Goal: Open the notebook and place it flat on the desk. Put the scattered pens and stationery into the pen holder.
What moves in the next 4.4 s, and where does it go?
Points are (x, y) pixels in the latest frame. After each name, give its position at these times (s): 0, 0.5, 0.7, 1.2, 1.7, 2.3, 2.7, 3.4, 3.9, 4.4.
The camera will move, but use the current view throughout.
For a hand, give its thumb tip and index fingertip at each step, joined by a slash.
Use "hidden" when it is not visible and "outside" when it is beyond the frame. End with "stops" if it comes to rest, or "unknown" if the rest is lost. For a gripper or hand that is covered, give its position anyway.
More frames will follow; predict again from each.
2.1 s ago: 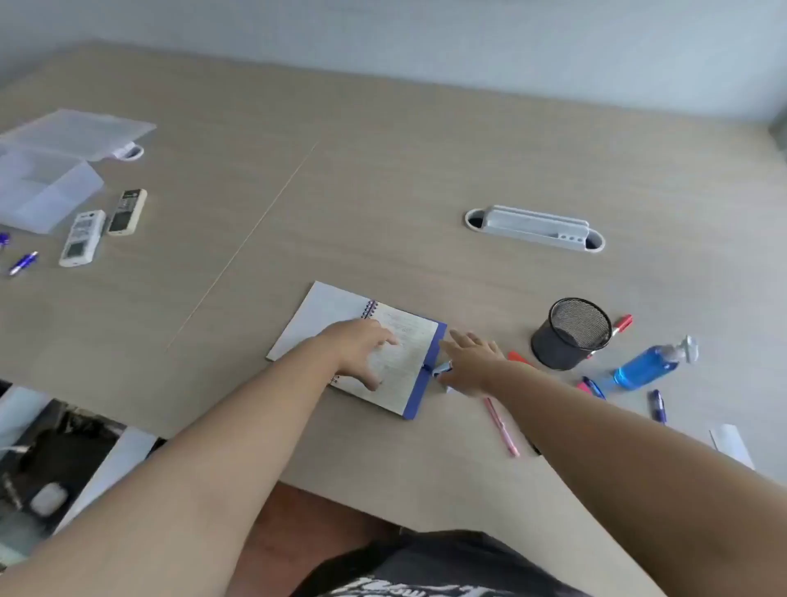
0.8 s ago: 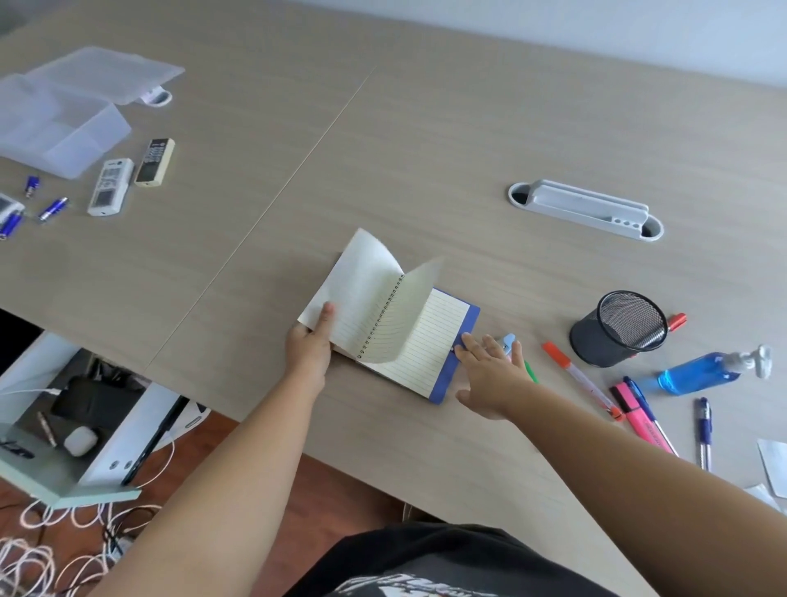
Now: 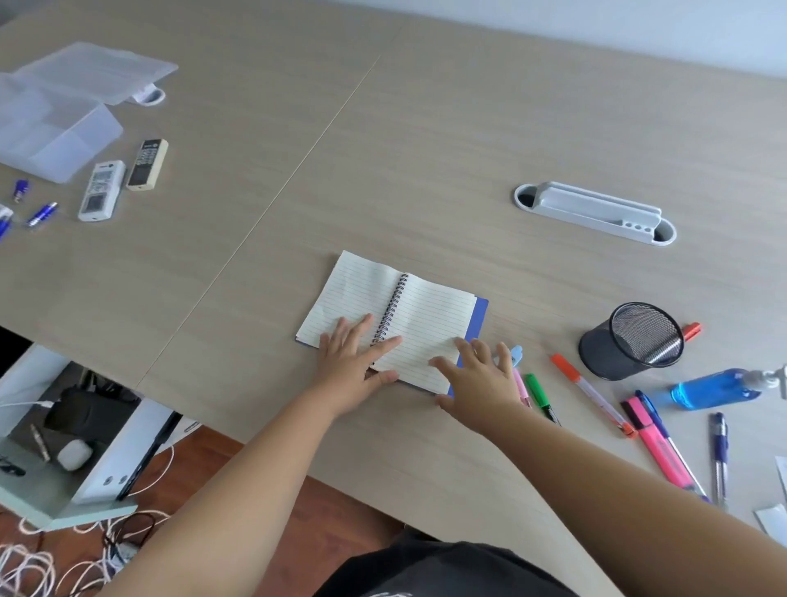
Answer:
blue spiral notebook: (391, 318) (437, 261) (455, 242) (465, 225) (475, 229) stops
light blue stapler: (514, 356) (514, 356) (514, 356) (514, 356) (514, 356) (518, 364) (619, 297) (626, 322) stops
green-capped pen: (541, 398) (541, 398) (541, 398) (541, 398) (541, 398) (582, 406) outside (756, 344) outside outside
orange-capped pen: (592, 394) (592, 394) (592, 394) (592, 394) (592, 394) (592, 394) (592, 394) (592, 394) (592, 394) (613, 386)
pink highlighter: (657, 442) (657, 442) (657, 442) (657, 442) (657, 442) (657, 442) (657, 442) (657, 442) (660, 426) (730, 418)
left hand: (394, 370)/(397, 337) (431, 303)/(442, 282) (445, 280)/(458, 262) (455, 264)/(466, 249) (508, 332)/(501, 319) (512, 369)/(499, 357) (631, 303)/(603, 291) (624, 333)/(619, 315) (573, 378)/(563, 348) (605, 385)/(612, 372)
right hand: (433, 392)/(433, 355) (498, 320)/(487, 299) (510, 307)/(497, 282) (509, 299)/(509, 277) (536, 395)/(544, 372) (545, 419)/(557, 414) (717, 331)/(729, 339) (665, 350)/(674, 338) (664, 439)/(663, 414) (710, 411)/(711, 406)

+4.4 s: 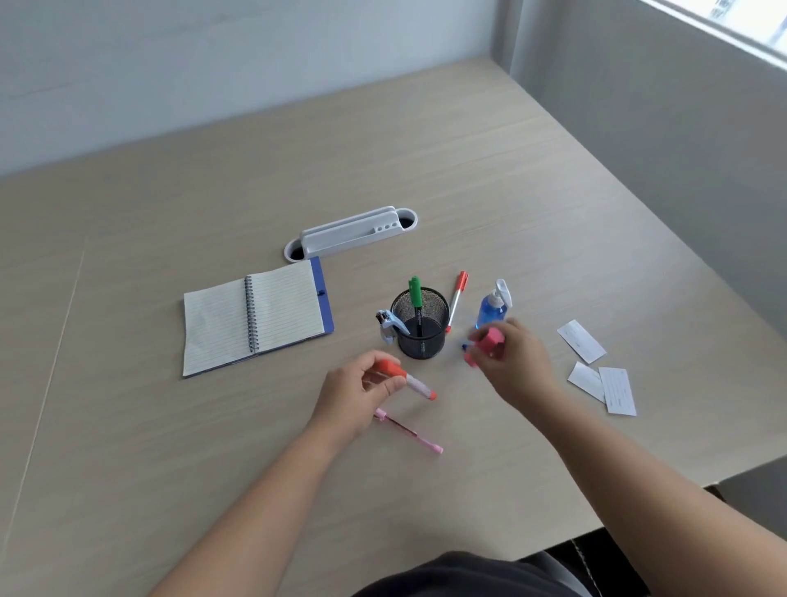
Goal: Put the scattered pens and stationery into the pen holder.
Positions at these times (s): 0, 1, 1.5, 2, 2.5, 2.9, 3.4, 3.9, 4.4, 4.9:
orange-capped pen: (407, 378) (444, 309) stops
pink highlighter: (484, 345) (432, 302) stops
blue ballpoint pen: (467, 346) (485, 382) (443, 287) (448, 317) stops
slim pink pen: (408, 431) (408, 431) (398, 425) (430, 290) (432, 321) stops
red-capped pen: (456, 299) (456, 299) (456, 299) (456, 299) (456, 299) (456, 299) (449, 324) (445, 247) (408, 304) (365, 221)
blue pen with clear barrel: (523, 353) (523, 353) (523, 353) (523, 353) (523, 353) (521, 379) (507, 377) (500, 387) (458, 326) (471, 313)
left hand: (403, 380)/(401, 368) (398, 347)/(386, 320) (375, 424)/(375, 419) (422, 281)/(419, 277) (429, 247)/(420, 252) (460, 275)/(465, 275) (462, 291)/(457, 287) (458, 230)/(456, 221) (417, 296)/(418, 271) (380, 321)/(372, 290)
right hand: (475, 347)/(474, 343) (501, 390)/(487, 368) (440, 293)/(442, 281) (497, 310)/(500, 282) (530, 374)/(525, 352) (519, 379)/(520, 351) (508, 376)/(507, 347) (498, 382)/(492, 347) (462, 335)/(463, 268) (443, 300)/(434, 281)

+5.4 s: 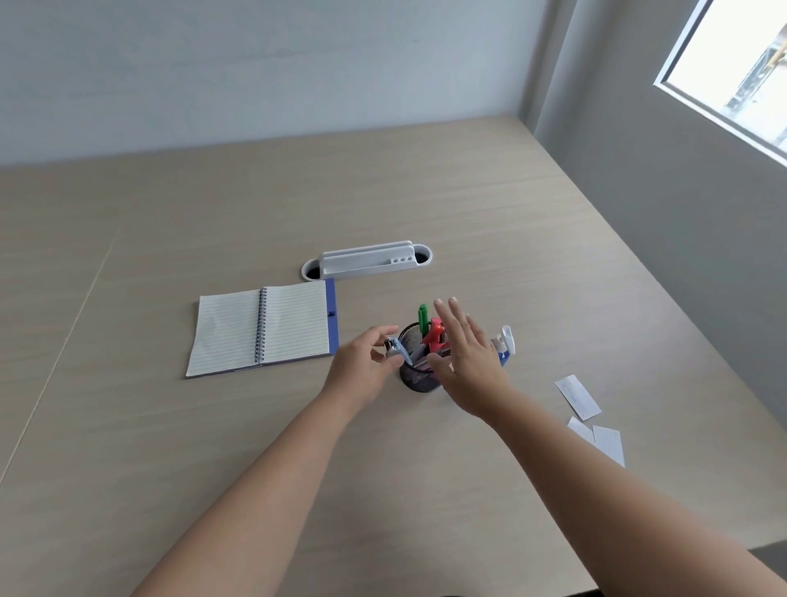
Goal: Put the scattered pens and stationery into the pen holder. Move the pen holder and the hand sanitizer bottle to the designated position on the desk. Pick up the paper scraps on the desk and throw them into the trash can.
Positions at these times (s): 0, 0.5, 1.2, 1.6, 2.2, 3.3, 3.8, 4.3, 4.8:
blue pen with clear barrel: (429, 304) (388, 259) (388, 259) (388, 259) (388, 259) (388, 259) (388, 259) (388, 259) hidden
black mesh pen holder: (419, 361) (420, 353) (369, 284) stops
blue hand sanitizer bottle: (503, 348) (503, 348) (503, 348) (503, 348) (503, 348) (424, 265) (407, 263) stops
left hand: (401, 359)/(399, 329) (401, 362)/(395, 328) (355, 284)/(344, 258) (351, 280)/(327, 257) (388, 374)/(367, 340) (386, 374)/(370, 340) (386, 376)/(370, 344) (395, 378)/(393, 358) (573, 394)/(554, 371)
right hand: (433, 354)/(438, 301) (430, 379)/(434, 358) (375, 292)/(381, 277) (385, 319)/(393, 280) (476, 392)/(508, 386) (412, 275)/(426, 268) (399, 273)/(415, 264) (519, 342)/(517, 330) (617, 451)/(616, 409)

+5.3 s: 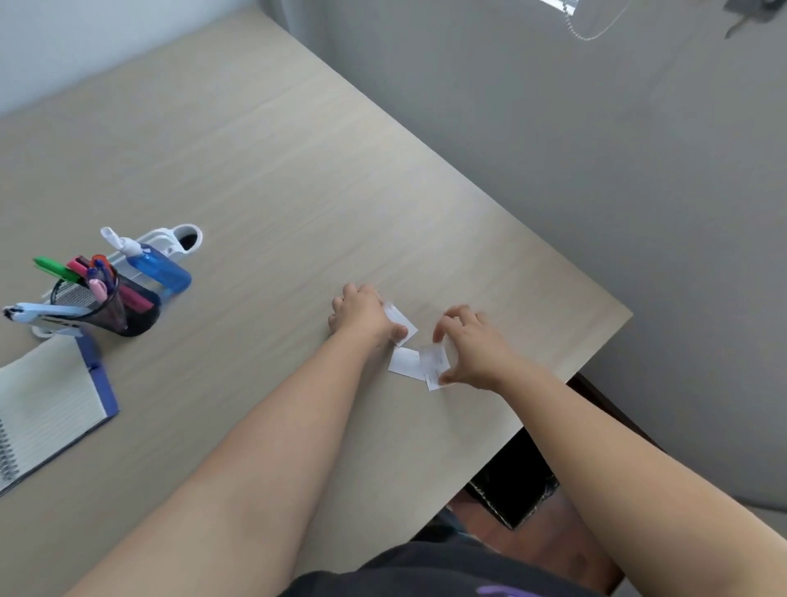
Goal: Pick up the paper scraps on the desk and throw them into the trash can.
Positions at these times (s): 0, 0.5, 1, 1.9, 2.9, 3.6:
white paper scrap: (400, 324) (405, 363) (408, 354) (411, 348) (493, 357) (584, 448)
white paper scrap: (407, 363) (407, 363) (407, 363) (421, 344) (484, 385) (561, 463)
white paper scrap: (435, 366) (462, 344) (467, 348) (466, 348) (550, 352) (586, 467)
left hand: (403, 329)/(378, 307) (409, 371)/(412, 332) (409, 366)/(399, 342) (413, 357)/(423, 326) (501, 369)/(506, 368) (575, 442)/(588, 415)
right hand: (439, 378)/(436, 339) (466, 359)/(467, 358) (472, 361)/(475, 359) (472, 361)/(474, 362) (558, 357)/(551, 366) (603, 468)/(605, 465)

